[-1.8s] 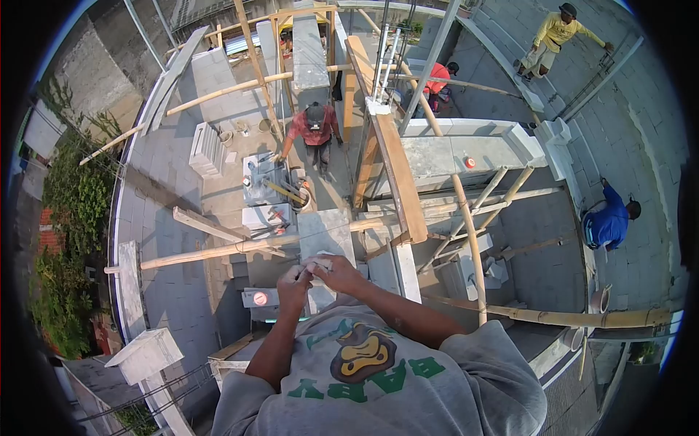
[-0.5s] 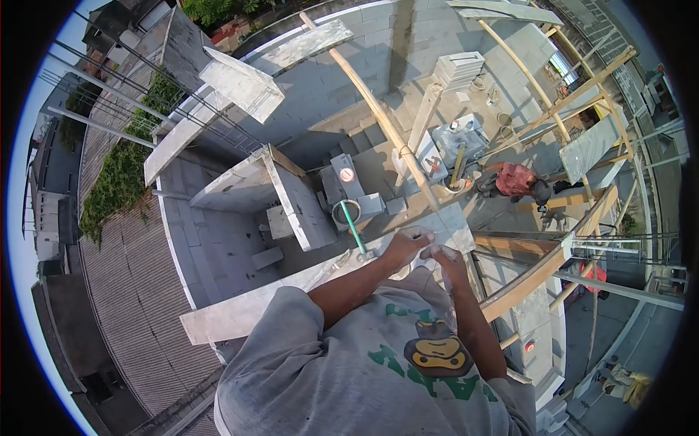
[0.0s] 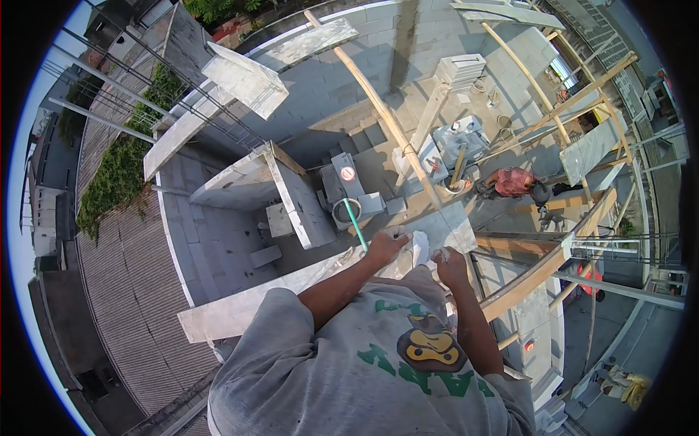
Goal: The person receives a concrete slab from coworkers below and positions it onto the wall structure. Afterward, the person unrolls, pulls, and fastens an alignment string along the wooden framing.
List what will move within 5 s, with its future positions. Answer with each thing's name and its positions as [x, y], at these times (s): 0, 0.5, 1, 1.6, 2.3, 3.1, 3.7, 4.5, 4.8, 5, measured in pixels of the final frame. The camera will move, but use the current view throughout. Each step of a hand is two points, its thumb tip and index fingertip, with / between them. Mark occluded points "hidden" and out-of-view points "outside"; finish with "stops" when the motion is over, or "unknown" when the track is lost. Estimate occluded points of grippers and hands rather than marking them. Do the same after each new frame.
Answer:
thin alignment string: [422, 246] [440, 248] [431, 249] [390, 203] [413, 269] [449, 287] [433, 270] [402, 252] [382, 221] [395, 229]
left hand: [407, 235]/[400, 240] [344, 222]/[346, 223] [389, 220]/[390, 220] [299, 128]/[280, 120] [339, 230]/[339, 229] [332, 231]/[331, 232] [342, 235]/[342, 236] [336, 218]/[334, 216] [300, 169]/[290, 165] [322, 171]/[320, 166]
right hand: [438, 255]/[439, 255] [510, 273]/[510, 279] [464, 272]/[464, 278] [470, 285]/[468, 289] [497, 300]/[490, 298] [567, 341]/[563, 333] [529, 300]/[522, 297] [475, 281]/[469, 284] [464, 268]/[459, 273] [462, 270]/[458, 277]

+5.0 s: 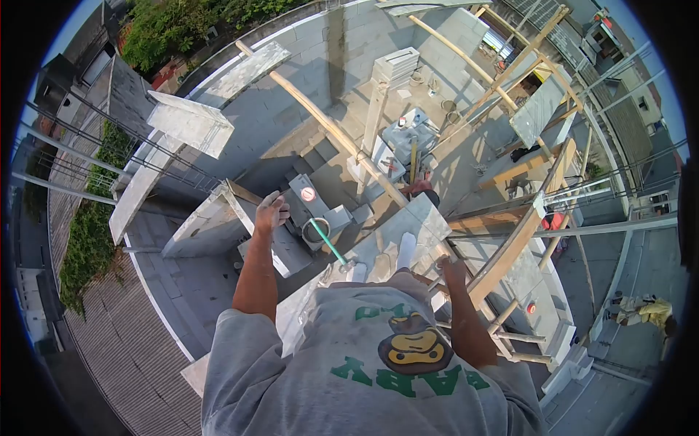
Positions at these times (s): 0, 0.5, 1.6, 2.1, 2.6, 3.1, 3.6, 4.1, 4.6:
thin alignment string: [366, 235] [410, 257] [407, 252] [397, 252] [434, 240] [390, 264] [394, 261] [375, 269] [475, 215]
left hand: [282, 197]/[279, 192] [373, 241]/[373, 239] [328, 268]/[328, 272] [327, 267]/[326, 270] [324, 269]/[324, 273] [331, 267]/[330, 272] [327, 268]/[327, 272] [309, 270]/[309, 273] [337, 263]/[337, 266]
right hand: [443, 257]/[440, 264] [453, 268]/[449, 274] [488, 230]/[484, 234] [470, 233]/[467, 237] [550, 201]/[543, 204] [453, 258]/[451, 261] [461, 246]/[459, 251] [428, 265]/[429, 269] [589, 161]/[584, 161]

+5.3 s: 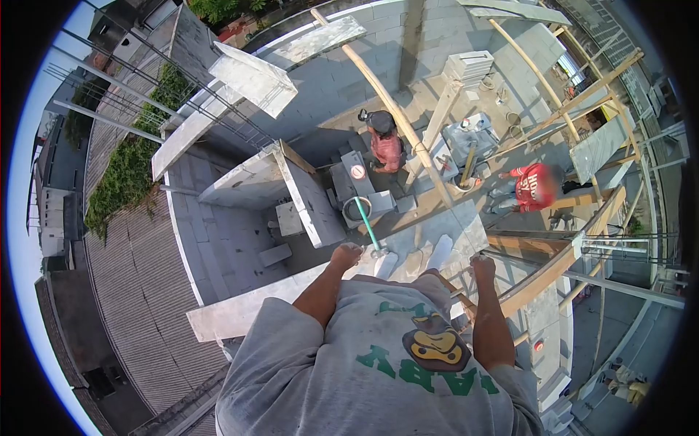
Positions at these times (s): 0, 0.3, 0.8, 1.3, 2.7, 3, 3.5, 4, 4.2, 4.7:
thin alignment string: [417, 257] [421, 258] [410, 235] [403, 209] [423, 206] [437, 241] [444, 247] [433, 260] [441, 258] [513, 244]
left hand: [362, 249]/[360, 253] [363, 249]/[361, 254] [347, 199]/[343, 197] [326, 134]/[308, 127] [371, 114]/[365, 105] [400, 191]/[398, 188] [370, 226]/[366, 225] [386, 239]/[383, 238] [384, 235]/[381, 234] [379, 242]/[377, 243]
right hand: [474, 258]/[474, 262] [486, 261]/[485, 267] [474, 263]/[472, 266] [477, 272]/[473, 278] [476, 286]/[475, 291] [475, 285]/[472, 288] [512, 262]/[505, 260] [480, 277]/[475, 277] [497, 274]/[492, 273] [615, 245]/[608, 240]

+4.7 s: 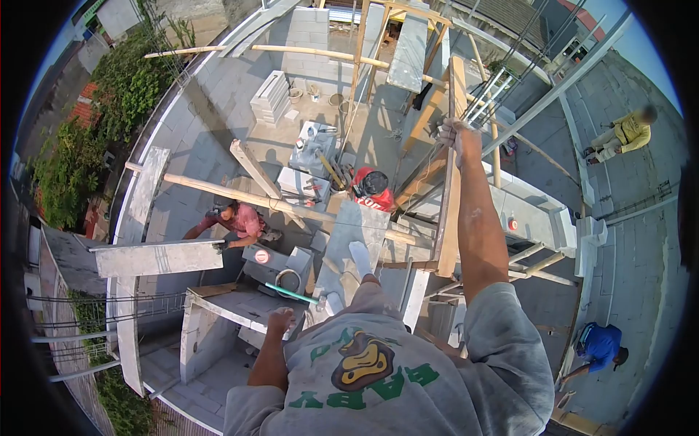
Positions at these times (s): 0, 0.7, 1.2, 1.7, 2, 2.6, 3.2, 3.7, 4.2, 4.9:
thin alignment string: [369, 218] [346, 271] [337, 288] stops
right hand: [455, 119]/[445, 123] [399, 228]/[395, 232] [386, 246]/[384, 251] [379, 248]/[379, 253] [385, 255]/[382, 259] [382, 258]/[380, 263] [379, 259]/[380, 263] [383, 263]/[385, 268] stops

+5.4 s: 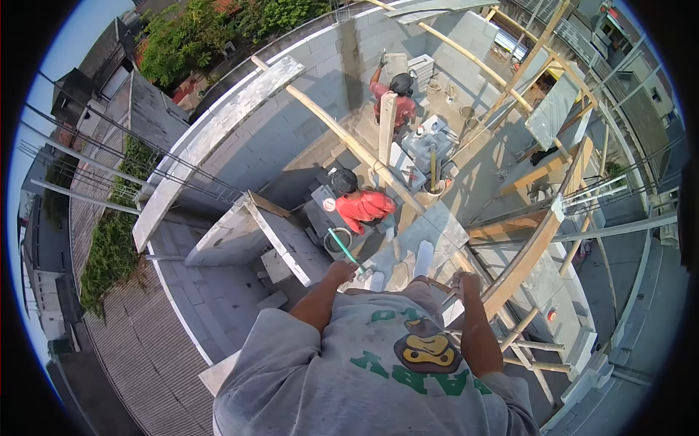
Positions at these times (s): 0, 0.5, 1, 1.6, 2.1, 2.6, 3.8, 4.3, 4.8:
left hand: [356, 270]/[355, 270] [355, 277]/[355, 274] [355, 269]/[353, 276] [351, 270]/[350, 276] [350, 275]/[348, 278] [350, 283]/[349, 276] [348, 279]/[346, 277] [346, 272]/[345, 276] [346, 271]/[345, 276]
right hand: [458, 273]/[454, 274] [458, 267]/[456, 270] [458, 269]/[455, 273] [454, 263]/[450, 268] [452, 260]/[448, 263] [452, 260]/[449, 264] [447, 254]/[445, 258] [446, 256]/[444, 258] [447, 260]/[446, 261]

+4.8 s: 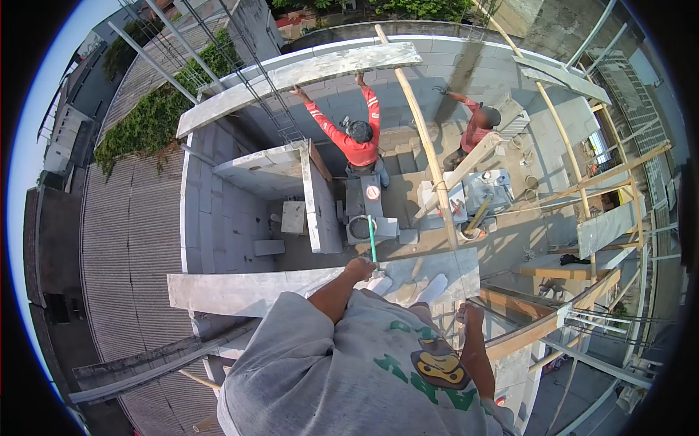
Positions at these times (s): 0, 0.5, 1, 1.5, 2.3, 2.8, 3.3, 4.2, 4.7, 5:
thin alignment string: [418, 289] [419, 288] [419, 288] [419, 287] [417, 289] [419, 289] [418, 288] [420, 291] [420, 291] [436, 285]
left hand: [376, 265]/[372, 269] [374, 267]/[370, 270] [374, 268]/[370, 271] [373, 265]/[370, 267] [377, 265]/[371, 269] [378, 263]/[372, 268] [377, 261]/[372, 267] [382, 261]/[376, 266] [383, 263]/[378, 267] [414, 270]/[411, 268]

